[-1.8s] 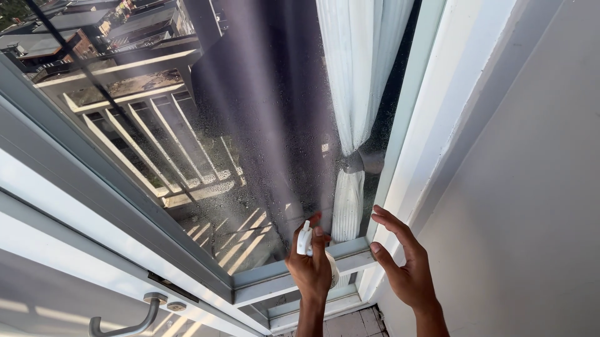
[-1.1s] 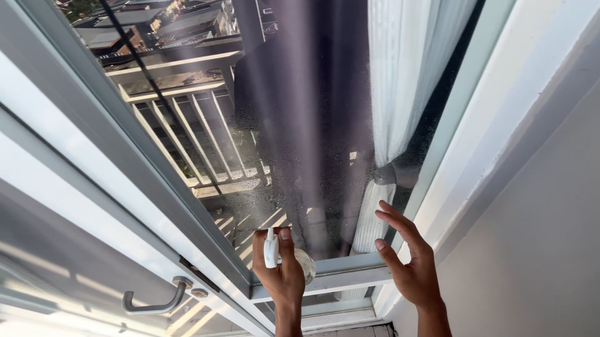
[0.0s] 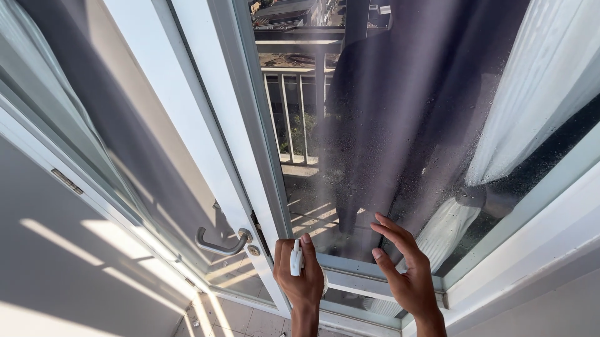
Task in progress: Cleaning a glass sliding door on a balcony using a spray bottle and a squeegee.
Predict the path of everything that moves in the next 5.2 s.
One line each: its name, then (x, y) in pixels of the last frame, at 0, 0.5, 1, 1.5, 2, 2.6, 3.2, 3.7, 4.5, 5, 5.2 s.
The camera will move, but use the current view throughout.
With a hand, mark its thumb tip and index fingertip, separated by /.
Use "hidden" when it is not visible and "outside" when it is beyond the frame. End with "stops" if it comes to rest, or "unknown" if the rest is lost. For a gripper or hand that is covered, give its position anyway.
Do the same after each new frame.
clear spray bottle with white trigger: (305, 270) (315, 269) (340, 267) (348, 287) (346, 286) (339, 281) (306, 271) (297, 273) (318, 273) (349, 265) (360, 270)
left hand: (303, 235)/(307, 250) (309, 237)/(312, 243) (333, 250)/(324, 243) (331, 250)/(337, 247) (335, 248)/(335, 242) (326, 247)/(343, 252) (296, 248)/(303, 244) (282, 250)/(296, 252) (311, 244)/(324, 259) (336, 236)/(350, 233) (352, 241)/(363, 256)
right hand: (375, 251)/(373, 228) (331, 299)/(336, 239) (332, 280)/(330, 252) (346, 305)/(334, 254) (356, 288)/(339, 252) (348, 284)/(340, 264) (359, 278)/(350, 258) (364, 277)/(355, 260) (387, 279)/(384, 245) (422, 283)/(423, 249) (433, 285)/(434, 249)

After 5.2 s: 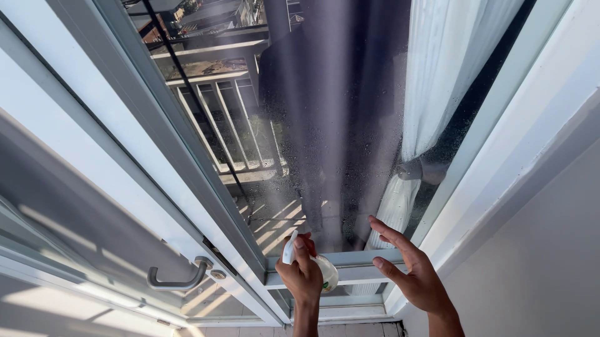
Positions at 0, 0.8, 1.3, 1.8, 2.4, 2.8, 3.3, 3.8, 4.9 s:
clear spray bottle with white trigger: (310, 264) (346, 264) (357, 258) (371, 256) (361, 257) (329, 266) (296, 279) (272, 297) (331, 273)
left hand: (297, 238)/(312, 248) (350, 231)/(352, 252) (353, 221)/(363, 233) (375, 221)/(381, 224) (354, 229)/(365, 243) (321, 235)/(331, 236) (280, 248)/(288, 244) (256, 266)/(272, 274) (325, 242)/(332, 243)
right hand: (376, 260)/(373, 225) (400, 256)/(403, 216) (413, 256)/(417, 219) (428, 259)/(433, 224) (425, 253)/(424, 223) (389, 253)/(385, 225) (363, 263)/(358, 238) (312, 286)/(307, 251) (385, 268)/(382, 243)

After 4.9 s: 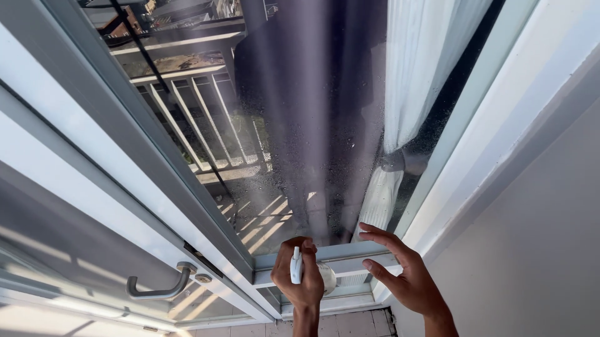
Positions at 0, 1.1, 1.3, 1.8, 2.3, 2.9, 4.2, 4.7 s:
clear spray bottle with white trigger: (311, 273) (389, 250) (393, 251) (411, 245) (400, 239) (389, 239) (351, 249) (309, 275)
left hand: (304, 242)/(311, 242) (391, 220)/(393, 227) (397, 228)/(397, 239) (417, 220)/(418, 230) (407, 221)/(405, 232) (399, 221)/(397, 232) (355, 225)/(357, 235) (304, 250)/(308, 261)
right hand: (364, 264)/(361, 238) (449, 251)/(444, 226) (458, 247)/(453, 224) (463, 250)/(456, 226) (459, 239)/(458, 214) (445, 233)/(448, 208) (403, 238)/(398, 217) (361, 249)/(353, 228)

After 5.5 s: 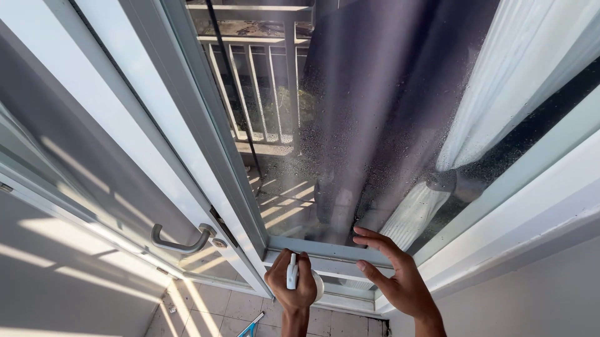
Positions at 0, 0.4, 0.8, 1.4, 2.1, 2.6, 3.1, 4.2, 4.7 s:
clear spray bottle with white trigger: (303, 282) (280, 273) (274, 270) (307, 264) (377, 265) (413, 271) (435, 281) (401, 280) (339, 283)
left hand: (299, 254)/(303, 264) (271, 246)/(279, 250) (270, 241)/(277, 248) (308, 237)/(312, 245) (386, 240)/(387, 247) (429, 249)/(431, 256) (450, 261)/(446, 273) (403, 250)/(408, 256) (333, 252)/(340, 260)
right hand: (358, 264)/(355, 242) (341, 260)/(338, 237) (334, 257)/(331, 235) (358, 257)/(356, 235) (432, 271)/(434, 249) (476, 287)/(477, 265) (502, 301)/(503, 276) (464, 287)/(464, 260) (390, 281)/(386, 253)

